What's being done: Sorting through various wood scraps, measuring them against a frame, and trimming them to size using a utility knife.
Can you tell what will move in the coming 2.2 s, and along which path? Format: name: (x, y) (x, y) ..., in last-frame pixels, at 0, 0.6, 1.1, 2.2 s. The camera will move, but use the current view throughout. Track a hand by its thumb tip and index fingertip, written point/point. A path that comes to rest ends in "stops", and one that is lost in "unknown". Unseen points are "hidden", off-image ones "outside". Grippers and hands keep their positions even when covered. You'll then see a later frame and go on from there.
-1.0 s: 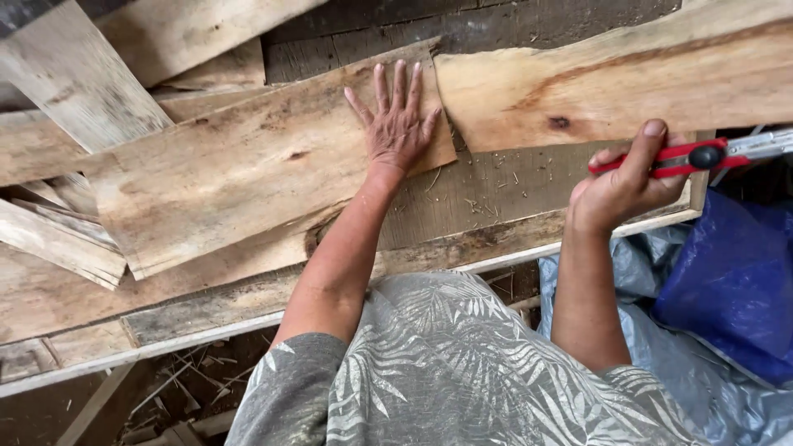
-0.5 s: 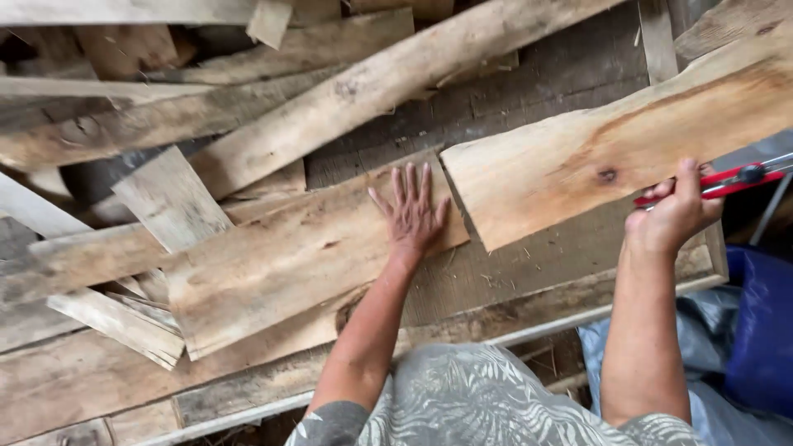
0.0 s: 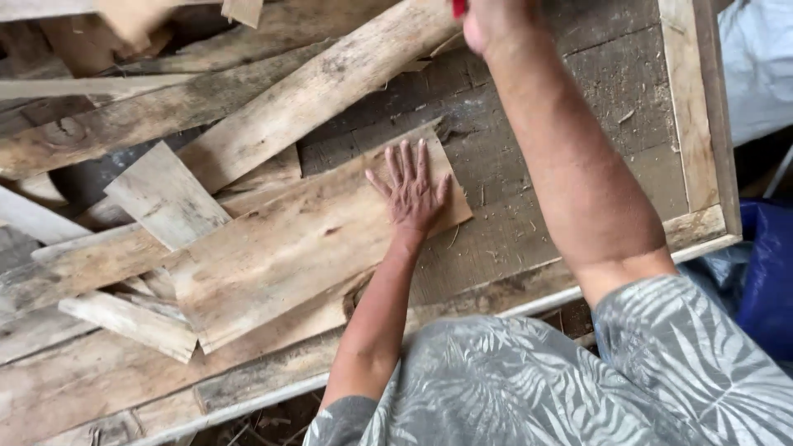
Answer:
red utility knife: (586, 134) (443, 144) (442, 145) (504, 195)
wide tan veneer sheet: (316, 242) (316, 242) (316, 242) (344, 224)
left hand: (449, 175)/(421, 141) (445, 173)/(423, 141) (446, 173)/(425, 141) (383, 273)/(368, 227)

